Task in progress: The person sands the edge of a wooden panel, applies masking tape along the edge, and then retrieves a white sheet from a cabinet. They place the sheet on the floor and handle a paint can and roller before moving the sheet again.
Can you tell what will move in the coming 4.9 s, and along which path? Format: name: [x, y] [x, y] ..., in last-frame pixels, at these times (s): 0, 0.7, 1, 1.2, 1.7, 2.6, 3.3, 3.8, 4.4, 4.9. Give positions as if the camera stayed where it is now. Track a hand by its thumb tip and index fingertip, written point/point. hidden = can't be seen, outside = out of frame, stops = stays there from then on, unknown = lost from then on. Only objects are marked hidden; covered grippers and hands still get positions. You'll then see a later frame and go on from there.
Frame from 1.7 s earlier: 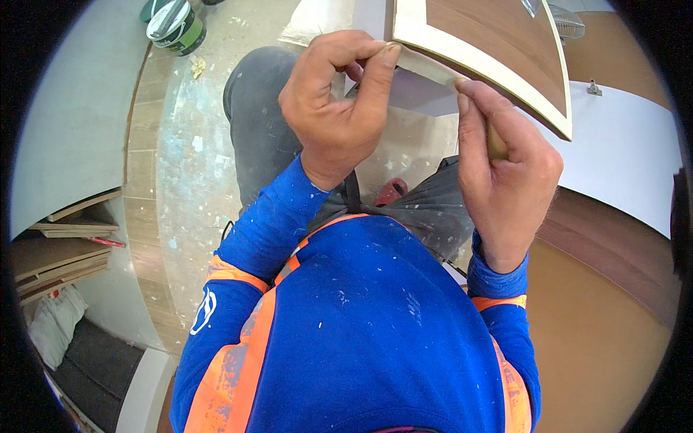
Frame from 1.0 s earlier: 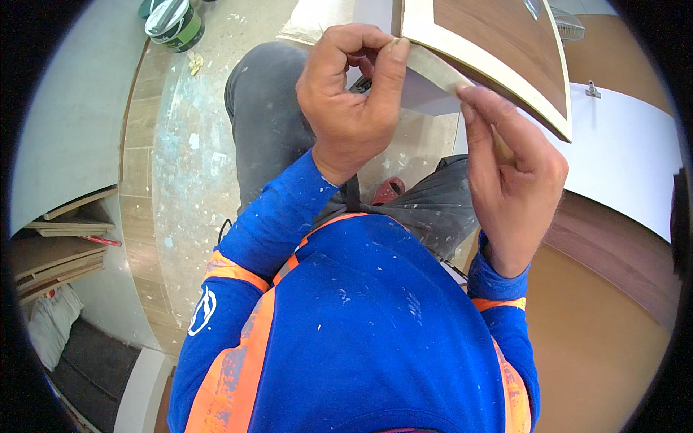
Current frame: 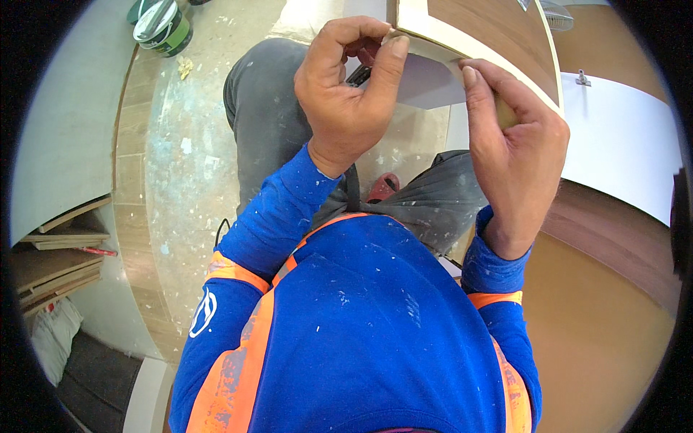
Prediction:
roll of masking tape: [505, 113] [503, 119] [505, 117] [504, 116] [504, 114] [504, 116] [503, 112] [501, 111] [494, 110] [493, 124]
left hand: [398, 42]/[381, 31] [403, 43]/[382, 32] [402, 43]/[381, 27] [399, 43]/[369, 17] [420, 53]/[386, 16] [414, 48]/[384, 18] [388, 38]/[381, 21] [386, 37]/[375, 31] [437, 53]/[418, 16] [435, 57]/[408, 18]
right hand: [473, 76]/[474, 67] [474, 83]/[473, 74] [475, 81]/[475, 70] [473, 80]/[474, 71] [474, 79]/[473, 69] [473, 79]/[473, 68] [472, 77]/[475, 68] [474, 78]/[470, 70] [468, 77]/[469, 70] [470, 149]/[471, 123]

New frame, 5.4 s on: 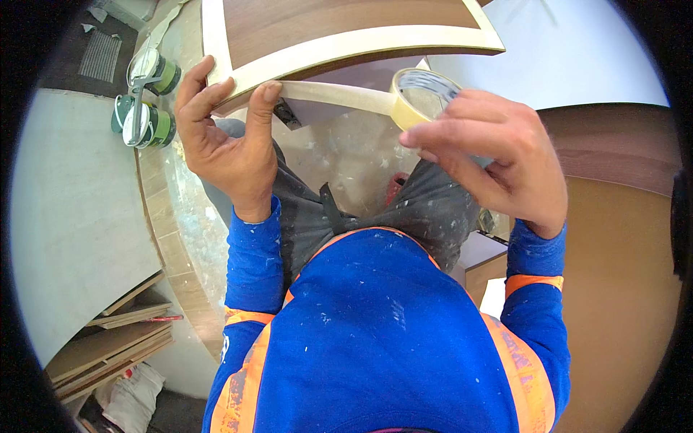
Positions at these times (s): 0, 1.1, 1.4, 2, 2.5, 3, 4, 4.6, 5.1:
roll of masking tape: [424, 100] [517, 93] [512, 89] [508, 82] stops
left hand: [280, 87]/[229, 81] [273, 82]/[228, 77] [278, 80]/[230, 73] [312, 77]/[290, 67] [302, 74]/[275, 60] [296, 80]/[269, 64] [289, 81]/[264, 66] [302, 82]/[267, 64] [302, 83]/[266, 65]
right hand: [441, 153]/[419, 139] [483, 66]/[488, 53] [484, 63]/[486, 55] [476, 61]/[483, 49] stops

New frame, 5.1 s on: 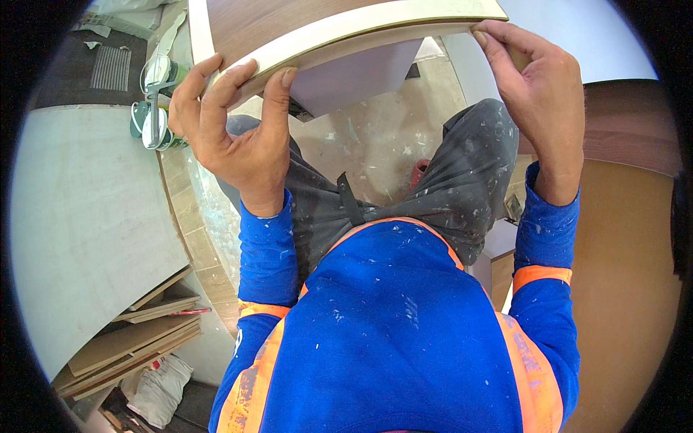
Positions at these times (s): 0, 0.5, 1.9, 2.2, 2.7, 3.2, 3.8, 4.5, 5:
roll of masking tape: [520, 58] [520, 58] [522, 63] [518, 56] [513, 44] [517, 49] [512, 53] [535, 106] [522, 69]
left hand: [296, 76]/[256, 63] [296, 77]/[255, 63] [287, 76]/[253, 65] [287, 76]/[254, 63] [310, 66]/[284, 60] [333, 50]/[307, 53] [319, 60]/[279, 49] [262, 87]/[231, 73] [288, 70]/[250, 64]
right hand: [481, 36]/[485, 25] [481, 36]/[485, 25] [487, 39]/[489, 27] [485, 33]/[487, 25] [493, 31]/[493, 30] [505, 38]/[498, 33] [497, 42]/[490, 36] [507, 85]/[507, 71] [497, 52]/[491, 38]

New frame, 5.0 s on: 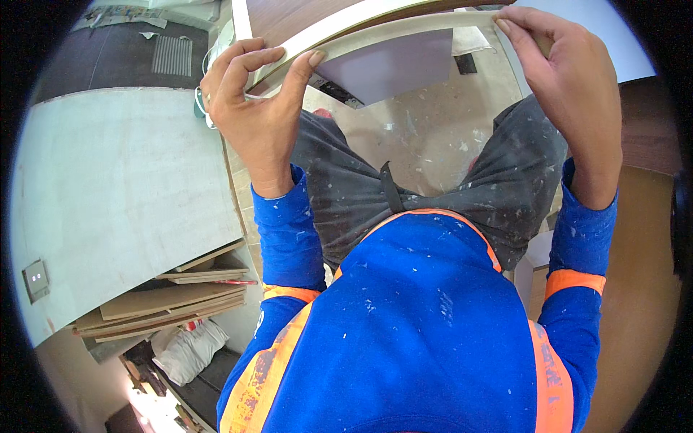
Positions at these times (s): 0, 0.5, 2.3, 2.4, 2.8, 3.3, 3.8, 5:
roll of masking tape: [542, 44] [535, 31] [528, 25] [527, 25] [526, 24] [519, 21] [515, 22] [560, 63]
left hand: [316, 59]/[281, 55] [324, 53]/[290, 53] [381, 27]/[349, 27] [382, 27]/[350, 26] [394, 24]/[363, 22] [410, 18]/[380, 16] [427, 14]/[398, 11] [453, 7]/[429, 0]
right hand: [510, 26]/[506, 14] [505, 14]/[498, 6] [512, 13]/[506, 11] [510, 12]/[504, 11] [510, 13]/[506, 13] [505, 12]/[506, 17] [506, 14]/[507, 21] [545, 76]/[528, 49]

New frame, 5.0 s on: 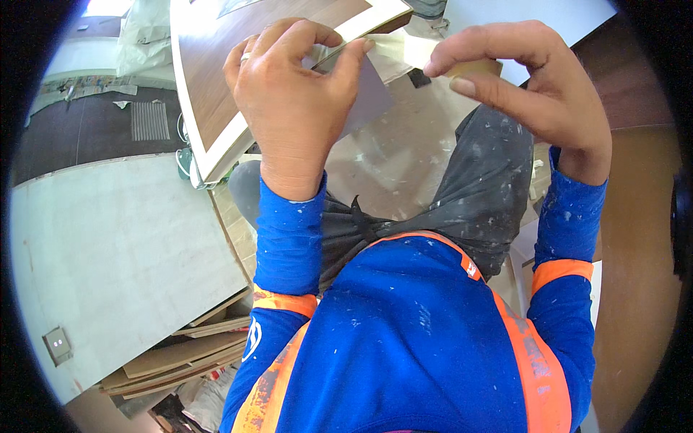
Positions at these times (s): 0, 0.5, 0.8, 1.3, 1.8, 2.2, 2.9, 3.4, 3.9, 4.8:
roll of masking tape: [472, 67] [486, 39] [475, 34] [474, 32] [473, 31] [471, 29] [477, 36] [476, 31] [473, 26] [468, 24]
left hand: [360, 45]/[335, 47] [361, 46]/[327, 45] [357, 46]/[326, 45] [358, 46]/[326, 46] [358, 46]/[326, 46] [357, 46]/[327, 47] [357, 46]/[326, 46] [356, 46]/[325, 47] [355, 48]/[323, 49] [402, 18]/[386, 12]
right hand: [459, 89]/[433, 66] [469, 33]/[452, 22] [460, 32]/[451, 23] [457, 29]/[450, 20] [461, 28]/[453, 20] [456, 25]/[449, 17] [462, 31]/[454, 25] [464, 28]/[455, 20] [461, 24]/[449, 16] [453, 24]/[437, 9]

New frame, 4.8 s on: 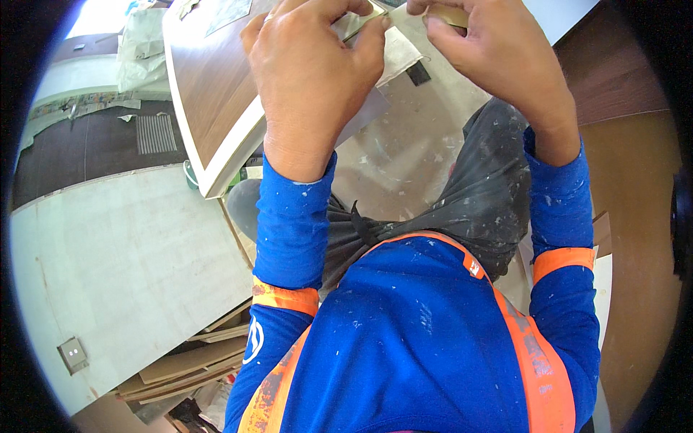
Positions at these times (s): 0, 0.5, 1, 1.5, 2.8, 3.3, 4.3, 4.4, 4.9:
roll of masking tape: [447, 16] [440, 20] [434, 17] hidden outside outside hidden hidden hidden
left hand: [380, 18]/[363, 14] [375, 14]/[364, 8] [377, 9]/[364, 4] [373, 13]/[361, 11] [221, 193]/[243, 143] [213, 231]/[258, 203] [583, 396]/[595, 381] [584, 400]/[596, 386] unknown
right hand: [431, 17]/[415, 5] [409, 13]/[404, 10] [402, 11]/[394, 15] [390, 27]/[390, 24] outside [493, 368]/[508, 359] outside outside outside

